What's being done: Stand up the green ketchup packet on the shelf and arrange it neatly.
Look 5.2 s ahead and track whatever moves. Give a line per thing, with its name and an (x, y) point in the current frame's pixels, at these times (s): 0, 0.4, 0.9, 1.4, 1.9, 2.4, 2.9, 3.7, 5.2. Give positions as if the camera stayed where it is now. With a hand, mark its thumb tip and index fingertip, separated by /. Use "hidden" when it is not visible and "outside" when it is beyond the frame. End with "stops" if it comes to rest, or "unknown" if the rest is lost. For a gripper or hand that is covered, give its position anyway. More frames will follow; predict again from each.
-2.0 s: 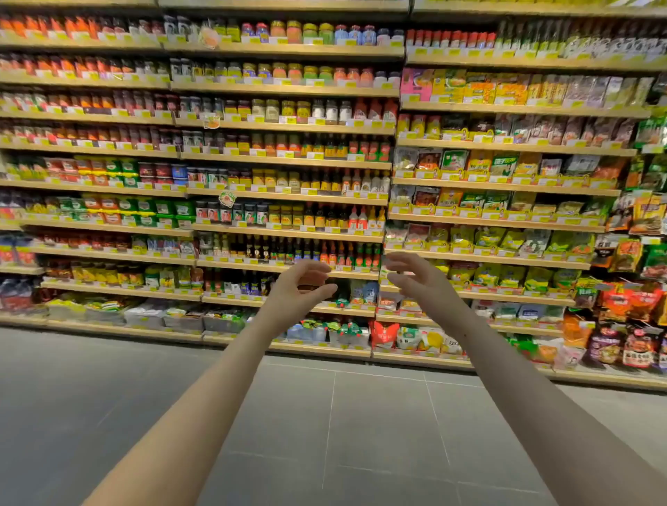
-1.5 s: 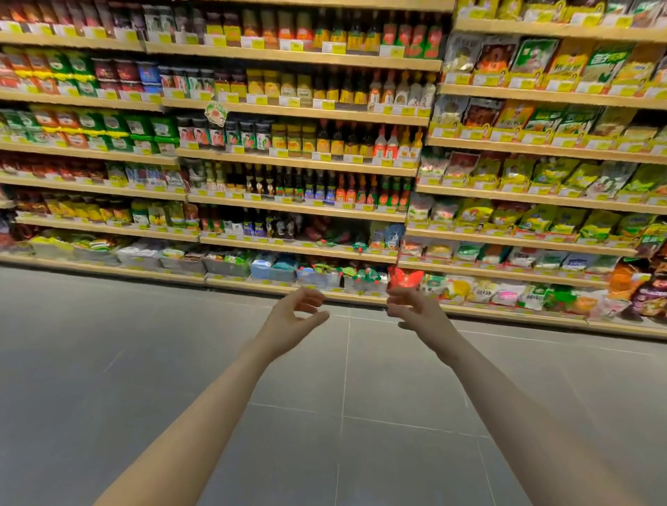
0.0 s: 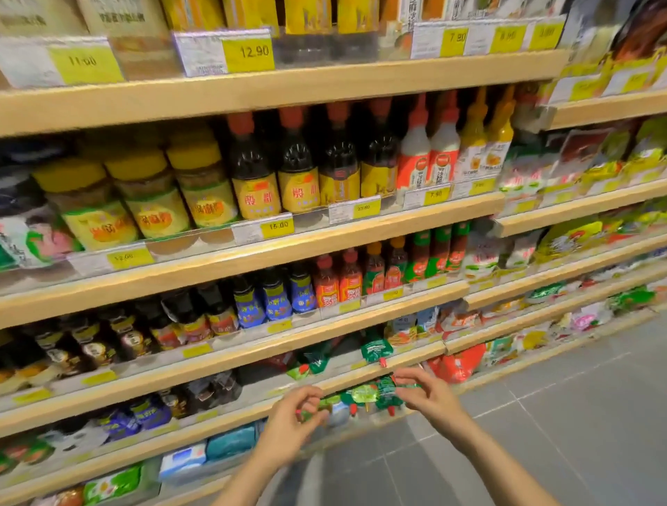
green ketchup pouch with red cap: (375, 346) (375, 346) (375, 346) (374, 341) (367, 326) (356, 306) (355, 314) stops
green ketchup pouch with red cap: (315, 357) (315, 357) (315, 357) (315, 357) (329, 347) (321, 347) (321, 346) (325, 349) (335, 345)
left hand: (322, 415)/(326, 401) (344, 381)/(344, 373) (363, 372)/(363, 356) (368, 345)/(370, 336) (330, 346)/(330, 333) (314, 356)/(312, 343) (317, 358)/(312, 340) (309, 353)/(310, 341) (340, 353)/(327, 340)
right hand: (393, 388)/(390, 374) (373, 373)/(372, 364) (375, 368)/(375, 350) (380, 348)/(382, 337) (356, 350)/(374, 333) (345, 322)/(368, 305) (335, 342)/(347, 320) (316, 373)/(320, 350) (335, 329)/(337, 322)

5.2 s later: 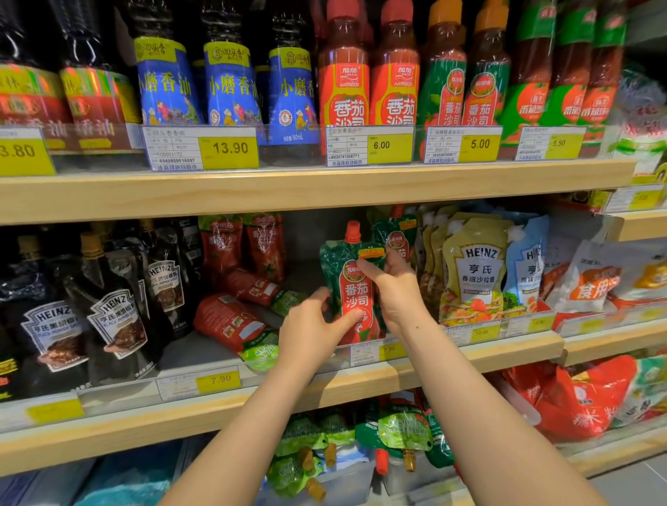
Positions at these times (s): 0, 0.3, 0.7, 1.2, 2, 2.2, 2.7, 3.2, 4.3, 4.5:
green ketchup pouch with red cap: (354, 290) (349, 283) (347, 267) stops
red ketchup pouch with light green top: (233, 329) (233, 329) (233, 329) (233, 329) (243, 325) (240, 317) (241, 301) (207, 293) (193, 288) (193, 288)
red ketchup pouch with light green top: (261, 291) (261, 291) (261, 291) (261, 291) (261, 291) (261, 291) (261, 291) (261, 291) (269, 310) (288, 309)
left hand: (365, 310)/(339, 294) (358, 314)/(335, 298) (354, 293)/(333, 282) (323, 305)/(305, 266) (236, 354)/(242, 315) (236, 331)/(238, 299) (228, 274)/(223, 272) (208, 328)/(172, 289) (255, 340)/(247, 311) (284, 323)/(280, 291)
right hand: (356, 260)/(362, 246) (413, 287)/(410, 280) (413, 302)/(411, 305) (396, 306)/(402, 298) (271, 332)/(267, 314) (257, 307)/(253, 301) (251, 297)/(252, 296) (233, 311)/(236, 309) (299, 313)/(291, 307) (302, 300)/(294, 293)

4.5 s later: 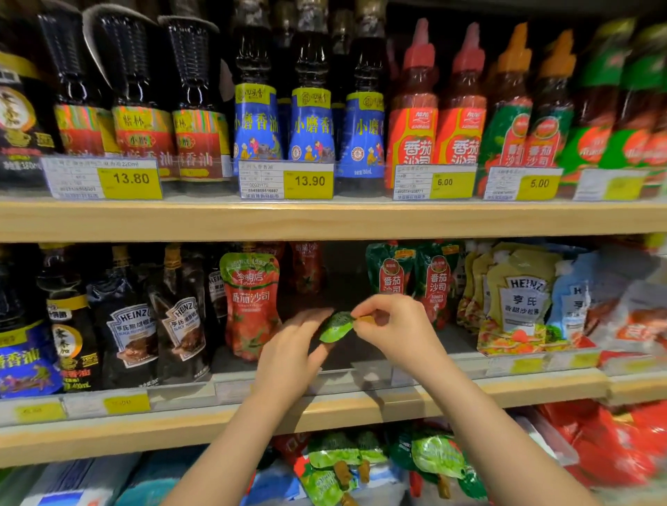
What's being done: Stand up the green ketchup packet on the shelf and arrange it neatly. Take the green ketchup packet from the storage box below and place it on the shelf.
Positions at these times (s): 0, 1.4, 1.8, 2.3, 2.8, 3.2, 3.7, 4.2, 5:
red ketchup pouch with light green top: (250, 303) (251, 303) (251, 300) (261, 288) (266, 279) (266, 286) stops
red ketchup pouch with light green top: (337, 327) (335, 290) stops
green ketchup pouch with red cap: (518, 449) (518, 449) (518, 449) (518, 449) (518, 449) (518, 449) (518, 449) (522, 448) (605, 450)
left hand: (331, 340)/(327, 308) (261, 344)/(234, 333) (269, 343)/(230, 321) (285, 317)/(233, 306) (291, 307)/(240, 301) (397, 332)/(381, 320) (526, 472)/(511, 443) (525, 500)/(509, 466) (603, 435)/(600, 416)
right hand: (354, 321)/(346, 313) (321, 315)/(356, 289) (353, 318)/(375, 314) (390, 341)/(391, 349) (390, 340)/(392, 360) (445, 350)/(440, 340) (588, 472)/(578, 449) (546, 485)/(544, 472) (625, 403)/(623, 396)

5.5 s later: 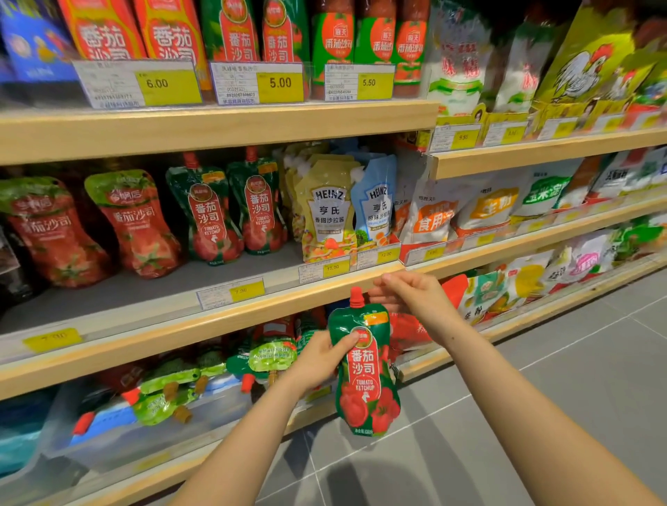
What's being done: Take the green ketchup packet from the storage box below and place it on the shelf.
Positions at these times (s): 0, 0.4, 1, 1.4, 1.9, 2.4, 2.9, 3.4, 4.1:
green ketchup pouch with red cap: (363, 367) (358, 346) (350, 345) (338, 335) (322, 306) (264, 218) (256, 219) (253, 214) (250, 205)
left hand: (359, 331)/(367, 338) (361, 334)/(361, 330) (360, 352)/(355, 343) (352, 343)/(344, 336) (334, 341)/(325, 322) (216, 277)/(204, 259) (212, 290)/(207, 283) (211, 290)/(205, 293) (209, 290)/(205, 283)
right hand: (380, 279)/(372, 286) (376, 296)/(369, 303) (340, 290)/(356, 287) (338, 295)/(342, 288) (311, 314)/(328, 286) (258, 233)/(280, 205) (252, 228)/(274, 224) (264, 246)/(284, 229) (267, 248)/(288, 231)

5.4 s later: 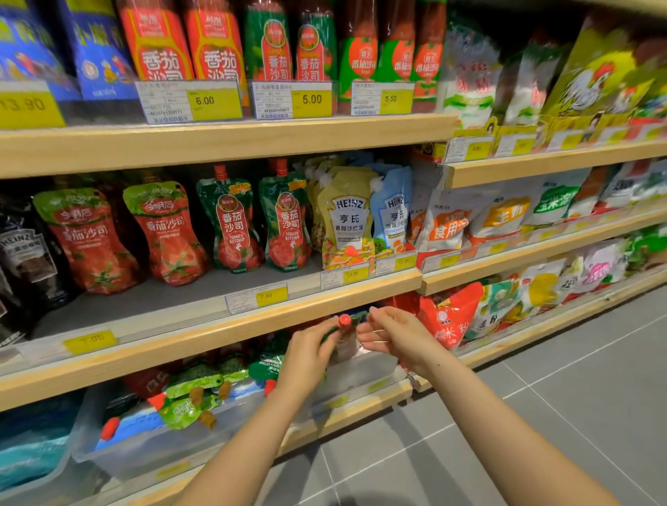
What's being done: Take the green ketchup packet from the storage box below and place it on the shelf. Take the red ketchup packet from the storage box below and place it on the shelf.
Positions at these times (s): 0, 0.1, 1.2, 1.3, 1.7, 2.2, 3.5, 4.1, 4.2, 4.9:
green ketchup pouch with red cap: (348, 336) (340, 333) (298, 270) (283, 232) (239, 238) (238, 236) (239, 231) (238, 227) (237, 225) (232, 221)
left hand: (339, 332)/(345, 316) (334, 310)/(340, 315) (305, 282)/(301, 270) (289, 246)/(283, 233) (243, 248)/(234, 250) (246, 254)/(231, 242) (252, 250)/(223, 247) (249, 247)/(216, 243) (251, 247)/(210, 245) (268, 421)/(273, 375)
right hand: (368, 310)/(364, 320) (368, 311)/(367, 309) (309, 233)/(304, 230) (307, 229)/(303, 219) (305, 249)/(297, 239) (274, 239)/(303, 227) (324, 266)/(326, 274) (324, 266)/(328, 277) (321, 264)/(324, 271) (307, 395)/(288, 353)

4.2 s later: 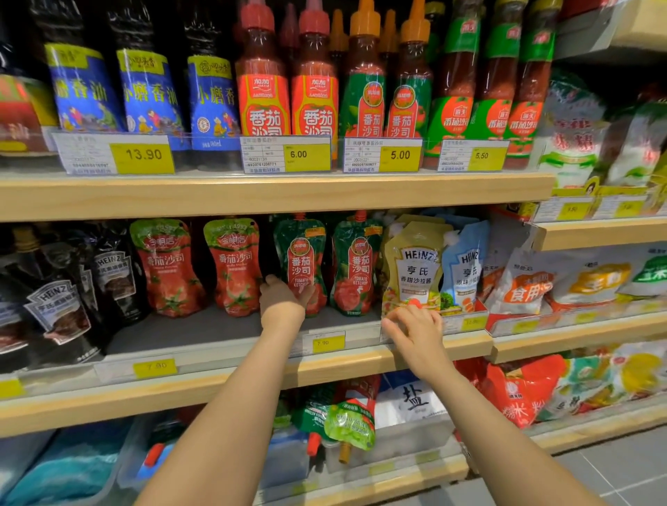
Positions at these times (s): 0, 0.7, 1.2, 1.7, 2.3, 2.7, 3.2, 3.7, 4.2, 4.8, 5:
red ketchup pouch with light green top: (352, 413) (352, 413) (374, 395) (367, 397) (311, 398) (266, 352) (207, 293) (240, 282) (242, 273) (224, 268) (211, 272)
left hand: (311, 287)/(272, 280) (308, 482)/(317, 428) (347, 457)/(337, 396) (377, 439)/(360, 389) (329, 440)/(310, 397) (277, 413)/(260, 366) (231, 327)/(224, 297) (251, 311)/(241, 291) (258, 292)/(221, 282) (237, 293)/(210, 285) (192, 412)/(194, 402)
right hand: (383, 316)/(384, 323) (352, 459)/(336, 406) (390, 409)/(373, 387) (367, 345)/(361, 341) (323, 346)/(310, 365) (255, 358)/(263, 336) (206, 299)/(211, 265) (311, 322)/(313, 311) (321, 323)/(324, 333) (310, 331)/(314, 322) (262, 405)/(265, 392)

